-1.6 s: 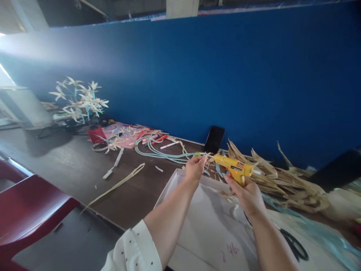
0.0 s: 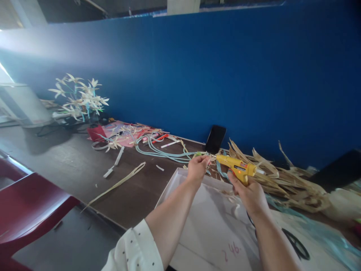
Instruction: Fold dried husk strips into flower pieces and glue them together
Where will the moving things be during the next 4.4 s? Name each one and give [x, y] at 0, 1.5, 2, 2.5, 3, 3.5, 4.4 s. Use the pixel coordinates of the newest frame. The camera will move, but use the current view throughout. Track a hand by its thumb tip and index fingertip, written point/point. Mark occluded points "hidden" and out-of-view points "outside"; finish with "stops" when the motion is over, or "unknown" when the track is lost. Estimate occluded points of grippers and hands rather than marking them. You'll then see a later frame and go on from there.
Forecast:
yellow hot glue gun: [237, 167] hidden hidden hidden [360, 255] stops
small dried husk flower piece: [209, 160] [215, 158] [215, 158] [216, 158] [216, 159] [219, 161] [222, 165]
left hand: [210, 157]/[211, 160] [213, 161]/[213, 163] [214, 161]/[214, 163] [215, 162]/[215, 164] [216, 161]/[216, 163] [219, 165]/[219, 165] [221, 168]/[221, 168]

